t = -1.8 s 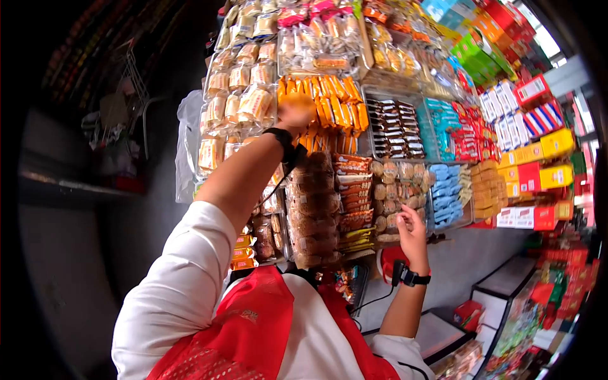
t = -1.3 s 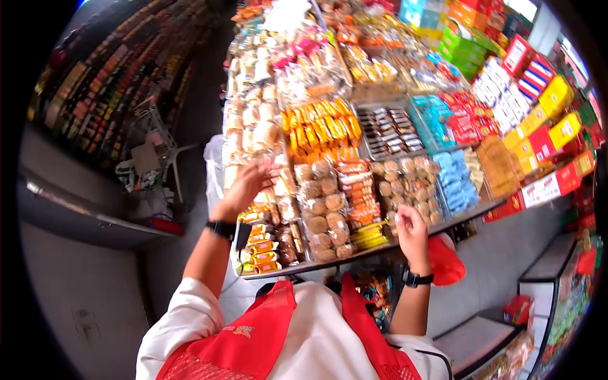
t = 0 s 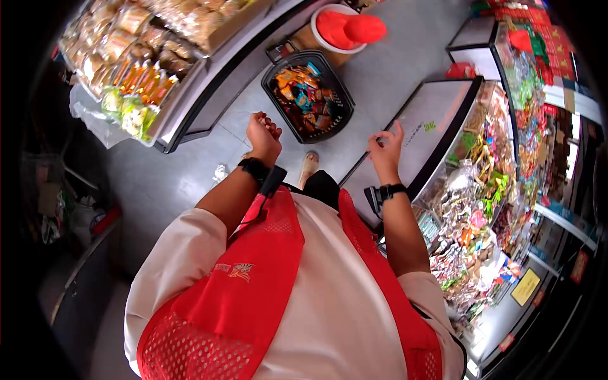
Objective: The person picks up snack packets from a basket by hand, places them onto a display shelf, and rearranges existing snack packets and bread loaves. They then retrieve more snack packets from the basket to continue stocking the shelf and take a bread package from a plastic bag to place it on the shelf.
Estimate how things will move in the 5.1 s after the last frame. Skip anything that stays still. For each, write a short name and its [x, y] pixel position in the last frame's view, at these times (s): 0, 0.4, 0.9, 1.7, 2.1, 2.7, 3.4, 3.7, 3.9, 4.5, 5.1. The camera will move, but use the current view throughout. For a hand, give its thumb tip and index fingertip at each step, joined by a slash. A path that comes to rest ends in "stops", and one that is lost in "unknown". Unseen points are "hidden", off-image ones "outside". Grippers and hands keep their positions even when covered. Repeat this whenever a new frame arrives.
bunch of orange snack packets: hidden hidden [296, 85] [301, 80] [289, 77] [289, 85] [348, 64] [359, 67] [350, 80] [411, 159] [247, 138]
small bunch of orange snack packets: hidden hidden [329, 112] [319, 113] [309, 73] [310, 83] [373, 75] [379, 86] [372, 101] [432, 180] [259, 134]
left hand: [261, 112]/[263, 117] [296, 101]/[302, 104] [307, 93]/[298, 93] [301, 78]/[297, 78] [287, 78]/[280, 80] [284, 83]/[284, 86] [339, 59]/[342, 55] [340, 56]/[358, 61] [347, 77]/[347, 76] [403, 163]/[393, 135] [229, 149]/[224, 103]
right hand: [370, 139]/[396, 124] [390, 120]/[394, 121] [337, 112]/[337, 113] [317, 111]/[320, 112] [315, 70]/[312, 76] [310, 79]/[318, 76] [377, 69]/[371, 61] [381, 80]/[377, 71] [375, 98]/[373, 89] [434, 181]/[443, 180] [264, 157]/[262, 101]

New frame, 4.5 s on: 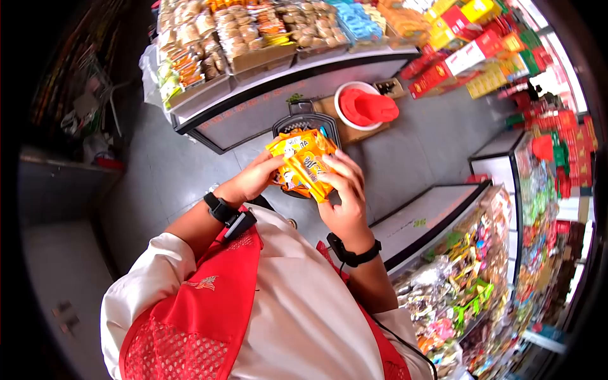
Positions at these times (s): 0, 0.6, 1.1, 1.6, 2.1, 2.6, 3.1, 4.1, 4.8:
bunch of orange snack packets: [296, 152] [195, 96] [172, 55] [192, 17] [180, 29] [153, 42] [147, 43] [186, 24] [158, 40]
small bunch of orange snack packets: [312, 176] [201, 95] [173, 53] [193, 16] outside [216, 5] [208, 1] hidden hidden
left hand: [290, 155]/[300, 141] [187, 102]/[204, 83] [168, 58]/[175, 55] [182, 16]/[196, 18] [168, 32]/[180, 27] [144, 43]/[155, 40] [139, 42]/[146, 43] [174, 24]/[185, 22] [146, 43]/[156, 41]
right hand: [322, 186]/[321, 176] [192, 100]/[204, 70] [170, 52]/[187, 42] [195, 13]/[203, 6] outside [214, 6]/[223, 2] [202, 10]/[210, 1] outside [234, 20]/[237, 18]

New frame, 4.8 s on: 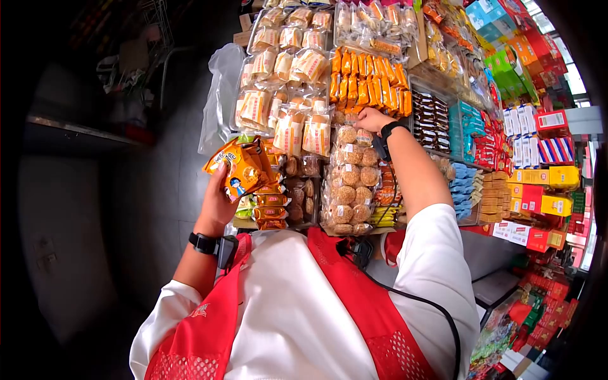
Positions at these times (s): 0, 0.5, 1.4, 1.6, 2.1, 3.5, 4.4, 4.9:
bunch of orange snack packets: [242, 166] [251, 183] [305, 182] [312, 187] [375, 155] [409, 124] [403, 114] [403, 120]
clear package of round sesame buns: [353, 134] [352, 113] [355, 135] stops
left hand: [219, 165]/[239, 157] [231, 179]/[248, 170] [292, 171]/[308, 169] [304, 176]/[317, 172] [379, 137]/[387, 146] [419, 114]/[414, 123] [408, 100]/[412, 111] [408, 109]/[397, 127]
right hand: [355, 128]/[359, 120] [357, 118]/[364, 110] [371, 202]/[383, 183] [368, 212]/[379, 190] [400, 166]/[401, 147] [412, 134]/[433, 121] [399, 116]/[420, 108] [403, 124]/[416, 115]

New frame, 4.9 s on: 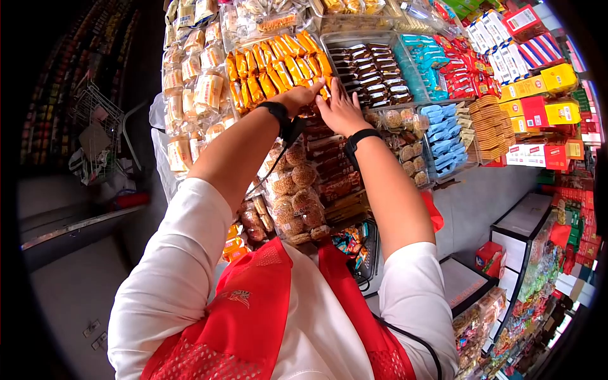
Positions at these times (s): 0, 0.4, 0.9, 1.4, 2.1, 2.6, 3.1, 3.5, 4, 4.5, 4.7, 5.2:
bunch of orange snack packets: [323, 92] [321, 98] [324, 98] [321, 97] [317, 97] [322, 100] [325, 109] stops
left hand: [323, 78]/[322, 103] [326, 82]/[318, 101] [328, 84]/[317, 104] [324, 82]/[322, 99] [318, 88]/[317, 98] [322, 92]/[305, 106] [331, 87]/[332, 79] [337, 80]/[328, 73] [339, 104]/[335, 81] [334, 127]/[327, 99] [335, 123]/[328, 98] [270, 195]/[271, 163]
right hand: [319, 99]/[337, 79] [327, 104]/[335, 90] [335, 104]/[337, 97] [331, 106]/[334, 86] [328, 104]/[331, 86] [328, 112]/[336, 92] [392, 202]/[404, 178] [389, 238]/[400, 222] unknown

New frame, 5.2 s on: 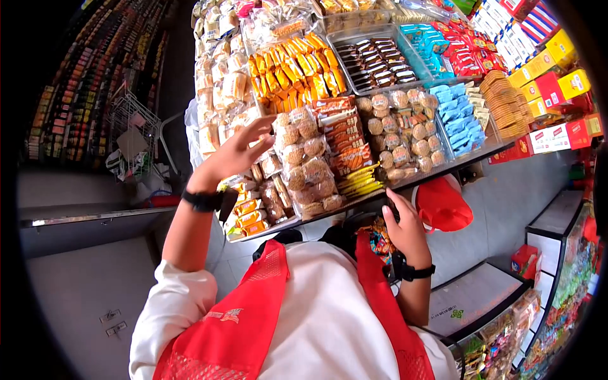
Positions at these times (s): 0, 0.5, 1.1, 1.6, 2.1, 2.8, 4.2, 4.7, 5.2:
stack of orange snack packets: hidden hidden hidden hidden [375, 229] [369, 224] [376, 242] [383, 240] [385, 242]
left hand: [272, 142]/[275, 120] [220, 282]/[224, 273] [298, 289]/[294, 290] [348, 275]/[349, 276] [363, 240]/[364, 243] [360, 230]/[365, 223] [368, 234]/[370, 236] [374, 233]/[376, 234] [375, 235]/[381, 236]
right hand: [388, 208]/[391, 192] [305, 297]/[309, 288] [379, 325]/[379, 324] [393, 315]/[389, 314] [392, 281]/[390, 281] [386, 255]/[387, 253] [381, 245]/[382, 239] [390, 249]/[391, 245] [379, 251]/[378, 248]

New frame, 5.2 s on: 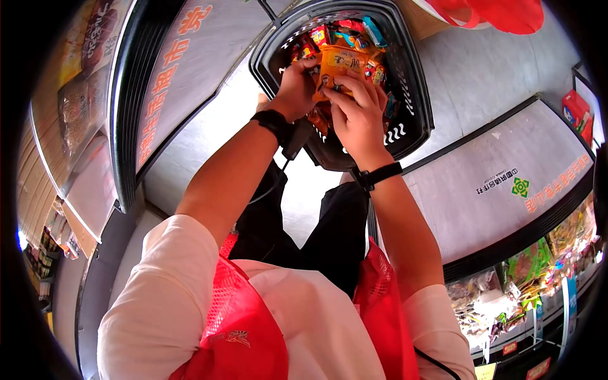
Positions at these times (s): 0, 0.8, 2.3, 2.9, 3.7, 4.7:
stack of orange snack packets: [340, 70] [309, 71] hidden outside [76, 325] hidden
handful of orange snack packets: hidden [373, 48] hidden hidden [68, 334] hidden
left hand: [316, 62]/[334, 58] [295, 63]/[303, 62] unknown
right hand: [336, 102]/[328, 93] [370, 53]/[361, 53] unknown

